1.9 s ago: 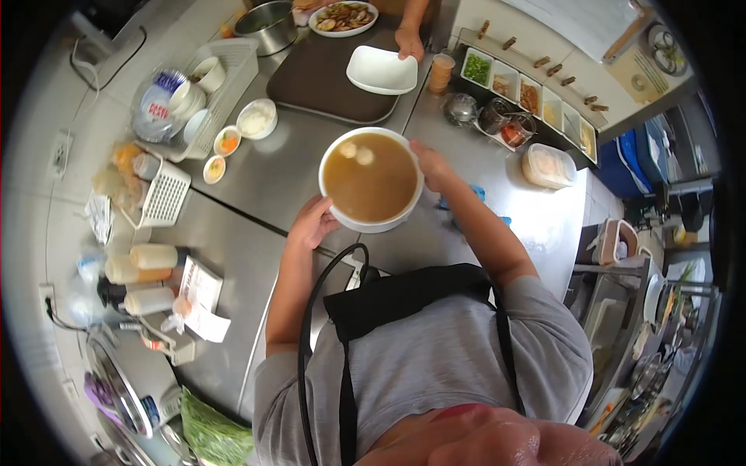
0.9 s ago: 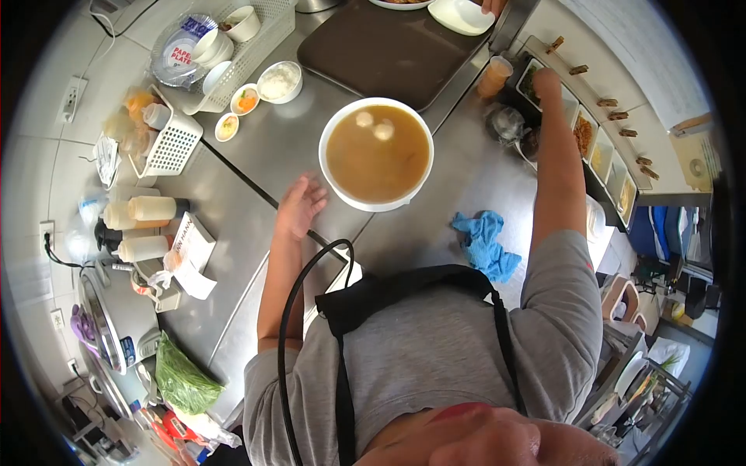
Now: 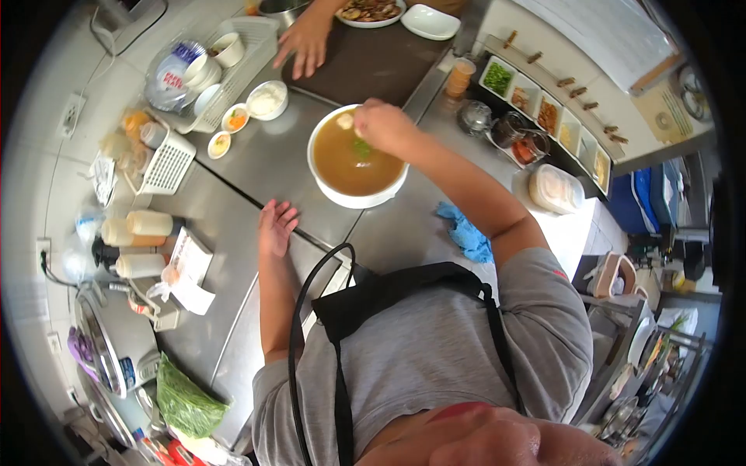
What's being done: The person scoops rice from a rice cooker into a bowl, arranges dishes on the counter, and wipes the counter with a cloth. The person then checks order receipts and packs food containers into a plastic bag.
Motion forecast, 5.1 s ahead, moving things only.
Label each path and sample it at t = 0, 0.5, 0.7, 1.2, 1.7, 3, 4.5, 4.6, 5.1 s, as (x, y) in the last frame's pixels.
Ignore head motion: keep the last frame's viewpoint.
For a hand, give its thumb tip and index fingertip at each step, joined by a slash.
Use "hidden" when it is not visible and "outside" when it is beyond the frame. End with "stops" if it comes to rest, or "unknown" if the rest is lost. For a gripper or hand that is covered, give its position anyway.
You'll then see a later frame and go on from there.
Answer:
blue cleaning cloth: (465, 234) (465, 234) (465, 234) (465, 234) (465, 234) (465, 234) (477, 225) (492, 230) (558, 246)
white order receipt: hidden hidden hidden hidden hidden hidden outside (517, 80) (478, 223)
pinch of chopped green onions: (361, 146) (339, 163) stops
left hand: (269, 207)/(275, 201) (268, 206)/(274, 200) (267, 206)/(274, 200) (268, 205)/(275, 200) (269, 206)/(275, 201) (114, 79)/(127, 72) outside (462, 106)/(473, 89) (461, 239)/(465, 234)
right hand: (365, 129)/(358, 126) (517, 91)/(517, 91) (535, 104)/(534, 107) (539, 113)/(541, 115) (557, 103)/(554, 101) (526, 123)/(528, 117) (463, 232)/(470, 212) (486, 234)/(492, 217) (550, 227)/(562, 209)

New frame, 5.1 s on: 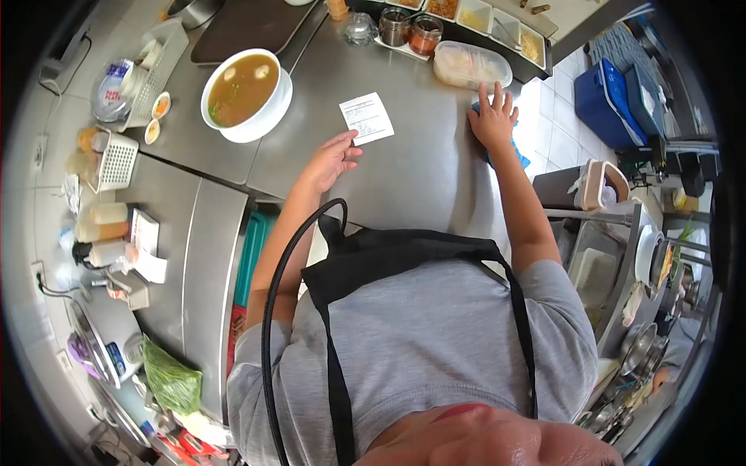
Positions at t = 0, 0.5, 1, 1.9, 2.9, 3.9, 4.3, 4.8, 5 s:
white order receipt: (366, 118) (375, 129) (374, 129) (377, 129) outside hidden hidden hidden hidden
left hand: (348, 138)/(359, 134) (372, 152)/(370, 138) (372, 153)/(367, 134) (376, 156)/(366, 135) (129, 2)/outside unknown
right hand: (474, 111)/(480, 86) (413, 144)/(402, 140) (391, 138)/(381, 138) (407, 134)/(400, 135) (382, 94)/(383, 79) unknown

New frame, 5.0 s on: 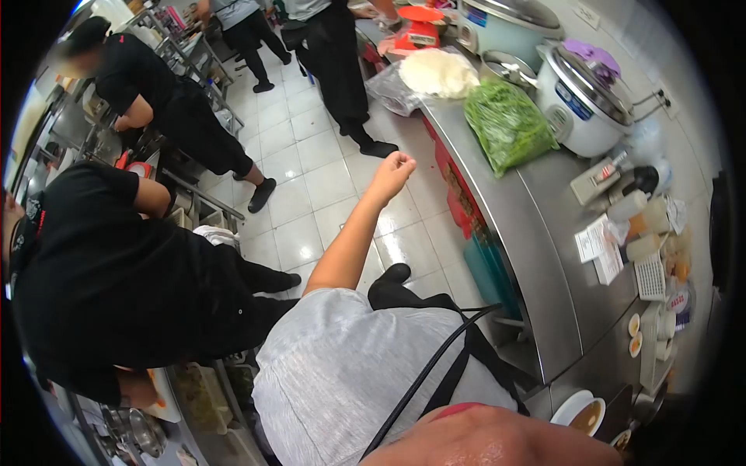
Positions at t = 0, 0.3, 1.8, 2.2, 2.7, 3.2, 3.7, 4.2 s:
white paper food container: hidden hidden outside outside outside (601, 310) (574, 228) (568, 239)
left hand: (416, 161)/(413, 162) (375, 126)/(371, 122) (502, 130)/(496, 137) (554, 245)/(549, 246) (567, 367)/(569, 361) (573, 294)/(580, 279) (559, 203)/(553, 215) (563, 211)/(558, 220)
right hand: (527, 409)/(537, 409) (528, 332)/(541, 333) (467, 428)/(469, 442) outside outside (567, 331)/(566, 327) (521, 311)/(520, 308) (417, 427)/(414, 429)

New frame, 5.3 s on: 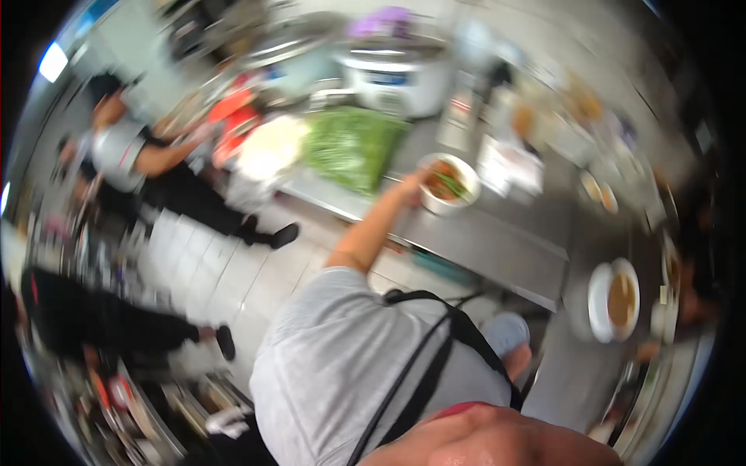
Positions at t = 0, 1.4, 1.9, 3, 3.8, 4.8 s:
white paper food container: (448, 183) (465, 170) (466, 165) (451, 166) (450, 165) (457, 155)
clear round plastic lid: (505, 334) (464, 169) (463, 168) (452, 173) (450, 170) (455, 156)
left hand: (424, 169)/(430, 183) (441, 175)/(440, 164) (440, 166)/(442, 163) (441, 151)/(443, 154) (437, 151)/(444, 149) (468, 172)/(474, 142)
right hand: (518, 348)/(520, 345) (482, 162)/(486, 167) (481, 159)/(484, 163) (472, 160)/(475, 164) (461, 158)/(463, 149) (485, 129)/(460, 127)

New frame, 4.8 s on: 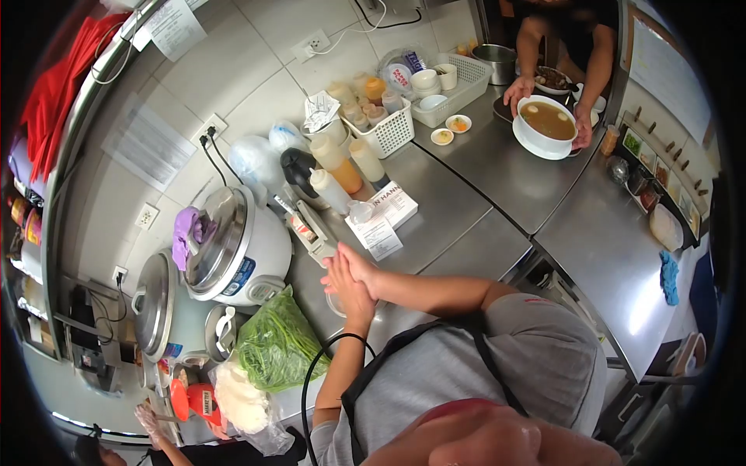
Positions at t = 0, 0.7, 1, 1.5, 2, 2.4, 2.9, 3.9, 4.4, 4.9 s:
white paper food container: (346, 297) (359, 285) (358, 282) (367, 286) (360, 285) (364, 287) (360, 288) (348, 280) stops
clear round plastic lid: (346, 295) (359, 282) (358, 280) (365, 284) (358, 284) (362, 286) (359, 286) (346, 279) stops
left hand: (367, 282)/(342, 259) (329, 288)/(329, 281) (334, 288)/(324, 282) (362, 285)/(343, 270) (334, 279)/(330, 271) (337, 276)/(340, 271) (334, 276)/(337, 272) (317, 281)/(323, 275) (312, 255)/(326, 256) (322, 246)/(327, 250)
right hand: (337, 246)/(321, 261) (339, 307)/(332, 283) (341, 306)/(337, 288) (351, 267)/(347, 256) (362, 261)/(356, 258) (352, 261)/(358, 264) (355, 265)/(353, 257) (325, 245)/(331, 245) (294, 242)/(303, 248) (347, 315)/(357, 315)

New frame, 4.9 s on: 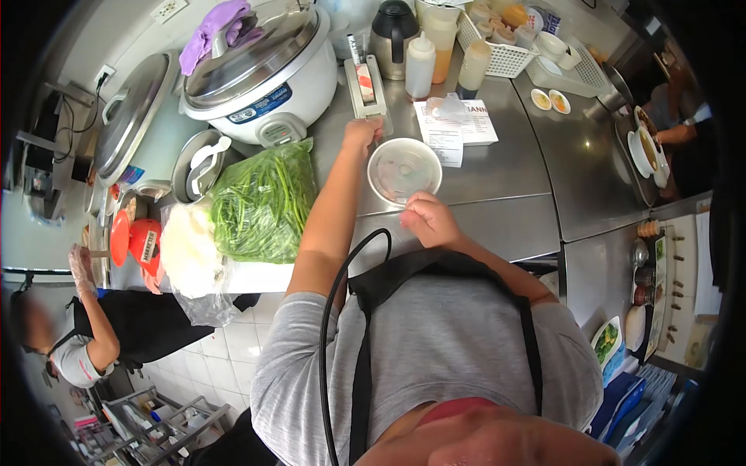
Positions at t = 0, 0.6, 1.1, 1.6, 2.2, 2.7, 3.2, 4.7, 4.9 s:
white paper food container: (404, 172) (404, 172) (404, 172) (391, 177) (355, 181) (357, 180) (365, 180) (361, 190) (362, 188)
clear round plastic lid: (404, 171) (404, 171) (404, 171) (390, 173) (353, 180) (356, 179) (364, 179) (361, 188) (362, 186)
left hand: (381, 116)/(380, 123) (341, 154)/(344, 162) (359, 170)/(349, 164) (370, 171)/(367, 168) (338, 184)/(334, 188) (343, 183)/(338, 187) stops
right hand: (403, 219)/(411, 222) (455, 179)/(461, 192) (438, 176)/(444, 172) (430, 162)/(412, 159) (357, 216)/(350, 181) (368, 186)/(370, 152) (357, 138)/(369, 140) unknown

